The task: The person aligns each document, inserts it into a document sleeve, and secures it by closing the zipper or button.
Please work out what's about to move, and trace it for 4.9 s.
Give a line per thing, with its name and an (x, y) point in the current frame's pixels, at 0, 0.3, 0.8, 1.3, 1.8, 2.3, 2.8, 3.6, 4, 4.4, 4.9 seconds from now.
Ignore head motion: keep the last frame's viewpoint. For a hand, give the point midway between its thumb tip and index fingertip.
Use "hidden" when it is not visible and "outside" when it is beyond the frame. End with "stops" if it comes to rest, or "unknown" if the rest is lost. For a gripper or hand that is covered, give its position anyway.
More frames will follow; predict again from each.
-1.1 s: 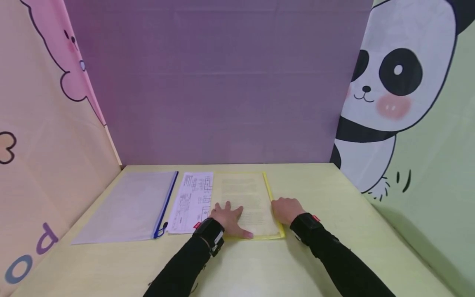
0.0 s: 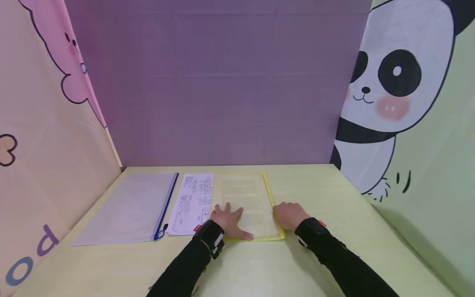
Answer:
yellow document sleeve zipper slider: (274, 209) (274, 210) (275, 211) (275, 211) (275, 213) (277, 216) (276, 217) (277, 219) (277, 220) (278, 222) (280, 227)
right hand: (280, 217) (280, 217) (281, 219) (281, 219) (281, 221) (282, 224) (282, 225) (283, 227) (283, 229) (284, 230) (286, 235)

